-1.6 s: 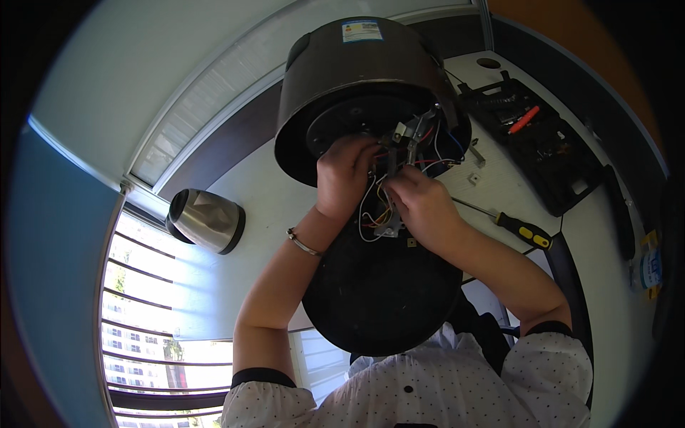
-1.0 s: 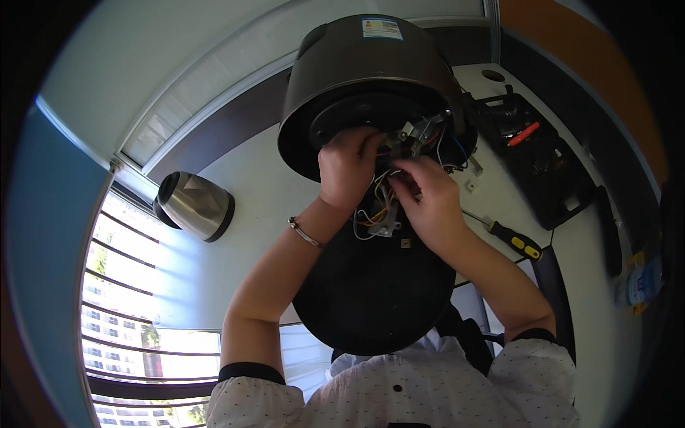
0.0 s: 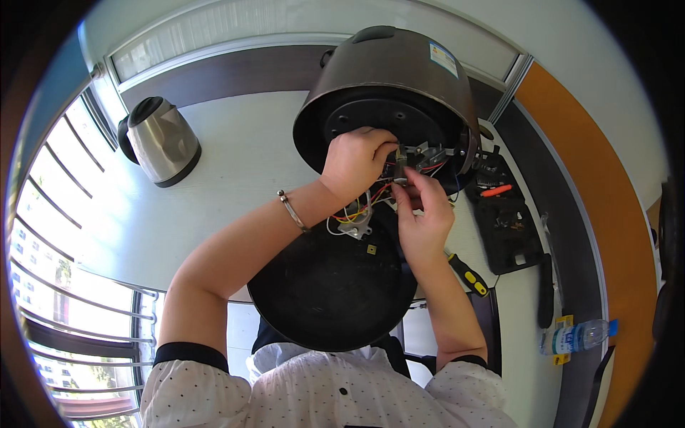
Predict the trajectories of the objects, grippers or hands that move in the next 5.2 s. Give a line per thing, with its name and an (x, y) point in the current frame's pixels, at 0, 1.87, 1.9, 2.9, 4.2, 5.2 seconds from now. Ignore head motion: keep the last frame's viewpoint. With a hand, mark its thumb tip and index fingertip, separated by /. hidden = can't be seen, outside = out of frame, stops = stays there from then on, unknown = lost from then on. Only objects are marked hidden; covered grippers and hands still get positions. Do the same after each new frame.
bent metal bracket: (400, 166) (389, 166) (389, 166) (388, 162) stops
left hand: (390, 145)/(391, 140) (373, 165)/(390, 157) (373, 164)/(391, 157) (372, 164)/(382, 157) (370, 171)/(369, 167) (371, 170)/(365, 167)
right hand: (395, 188)/(405, 171) (403, 180)/(414, 174) (409, 178)/(420, 172) (402, 175)/(403, 160) (403, 177)/(406, 167) (431, 172)/(443, 158)

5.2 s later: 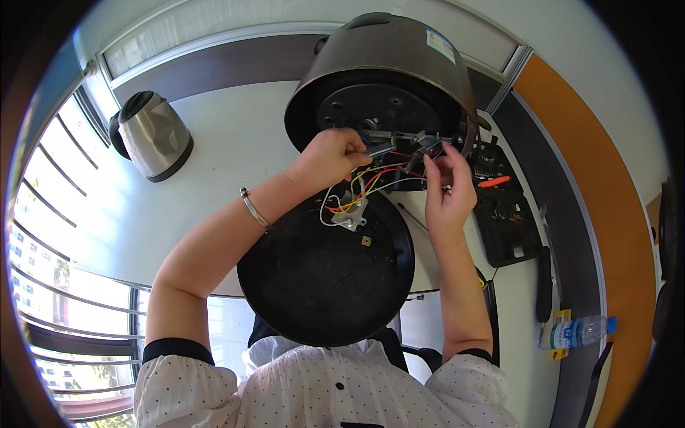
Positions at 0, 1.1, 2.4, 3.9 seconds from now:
bent metal bracket: (380, 149) (373, 151) (386, 155) (394, 146)
left hand: (366, 159)/(360, 157) (359, 159)/(356, 153) (371, 169)/(377, 154) (382, 171)/(390, 166)
right hand: (427, 161)/(439, 147) (434, 173)/(442, 161) (433, 175)/(441, 150) (429, 176)/(440, 149)

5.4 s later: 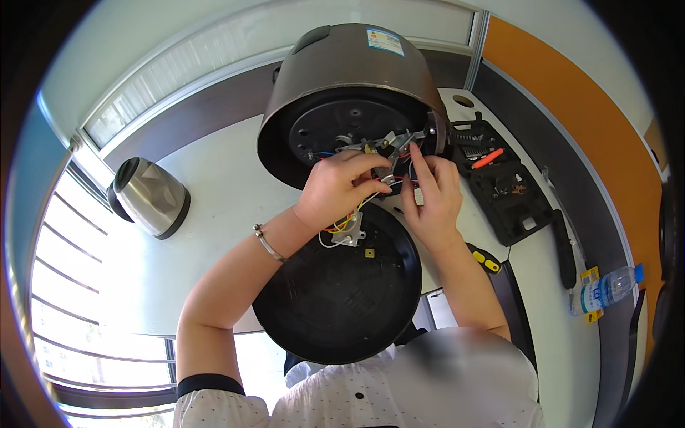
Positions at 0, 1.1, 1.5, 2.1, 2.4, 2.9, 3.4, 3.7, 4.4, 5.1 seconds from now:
left hand: (384, 189)/(384, 165) (388, 189)/(384, 166) (383, 187)/(361, 170) (382, 188)/(361, 176) (378, 188)/(368, 173) (371, 187)/(365, 178) (368, 188)/(363, 179) (360, 174)/(356, 163) (363, 165)/(367, 154) (376, 149)/(370, 146)
right hand: (410, 180)/(413, 146) (409, 183)/(410, 149) (397, 188)/(407, 180) (390, 183)/(400, 179) (388, 184)/(399, 180) stops

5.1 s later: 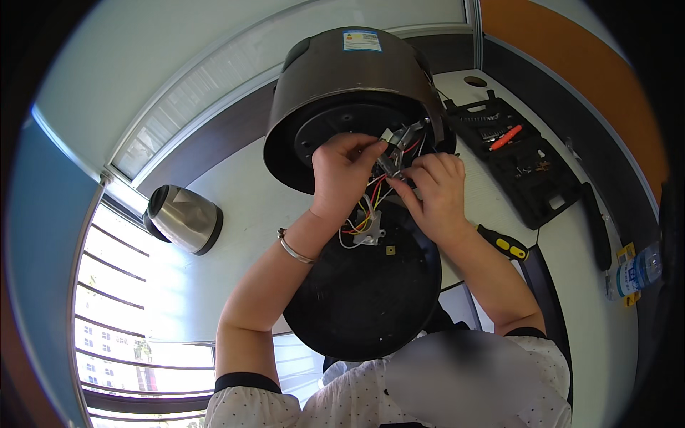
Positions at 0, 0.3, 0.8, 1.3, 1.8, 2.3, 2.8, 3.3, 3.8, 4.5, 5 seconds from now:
bent metal bracket: (387, 165) (387, 165) (388, 164) (389, 161) (400, 158) (408, 154) (405, 155) (397, 158) (391, 159) (388, 158) (379, 160)
left hand: (381, 147)/(376, 145) (382, 147)/(379, 144) (380, 149)/(381, 146) (338, 166)/(339, 155) (272, 206)/(276, 198) (283, 209)/(289, 204) (282, 208)/(288, 205) (283, 209)/(289, 206) (289, 211)/(296, 210) stops
right hand: (395, 183)/(408, 176) (396, 184)/(408, 175) (396, 182)/(409, 174) (399, 180)/(412, 171) (411, 176)/(421, 168) (418, 174)/(427, 167) (414, 176)/(423, 168) (406, 180)/(412, 173) (401, 183)/(406, 176) (394, 181)/(404, 175) (387, 179)/(390, 177)

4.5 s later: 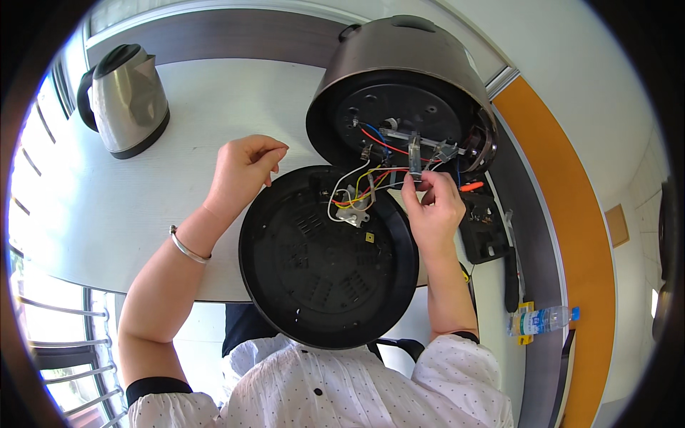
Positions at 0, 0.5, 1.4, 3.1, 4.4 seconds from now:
bent metal bracket: (414, 156) (413, 155) (427, 198) (434, 210) (446, 216)
left hand: (281, 151)/(283, 152) (284, 152)/(284, 155) (285, 158)/(284, 156) (218, 292)/(218, 284) (416, 151)/(425, 141)
right hand: (407, 178)/(421, 177) (412, 174)/(411, 173) (430, 224)/(434, 213) (448, 201)/(443, 206) (447, 211)/(447, 210)

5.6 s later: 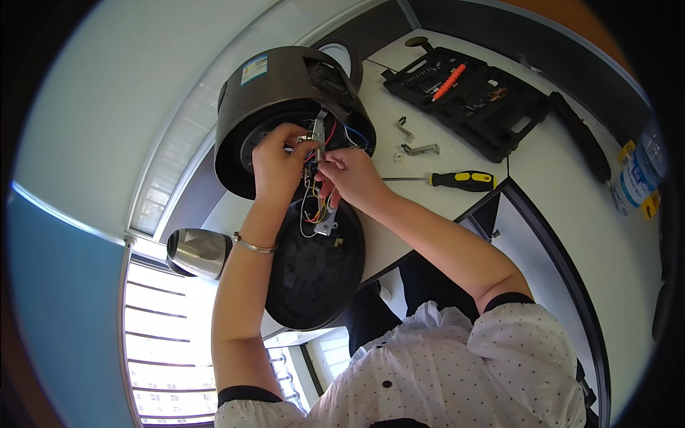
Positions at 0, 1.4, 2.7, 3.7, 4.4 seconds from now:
long metal switch lever: (318, 131) (320, 131) (316, 132) hidden (333, 119)
left hand: (311, 144)/(302, 133) (302, 149)/(298, 150) (316, 133)/(304, 121) (340, 131)/(327, 108) (339, 134)/(334, 110)
right hand: (320, 167)/(316, 172) (327, 188)/(327, 159) (333, 89)/(333, 79) (355, 89)/(335, 80) (346, 87)/(334, 78)

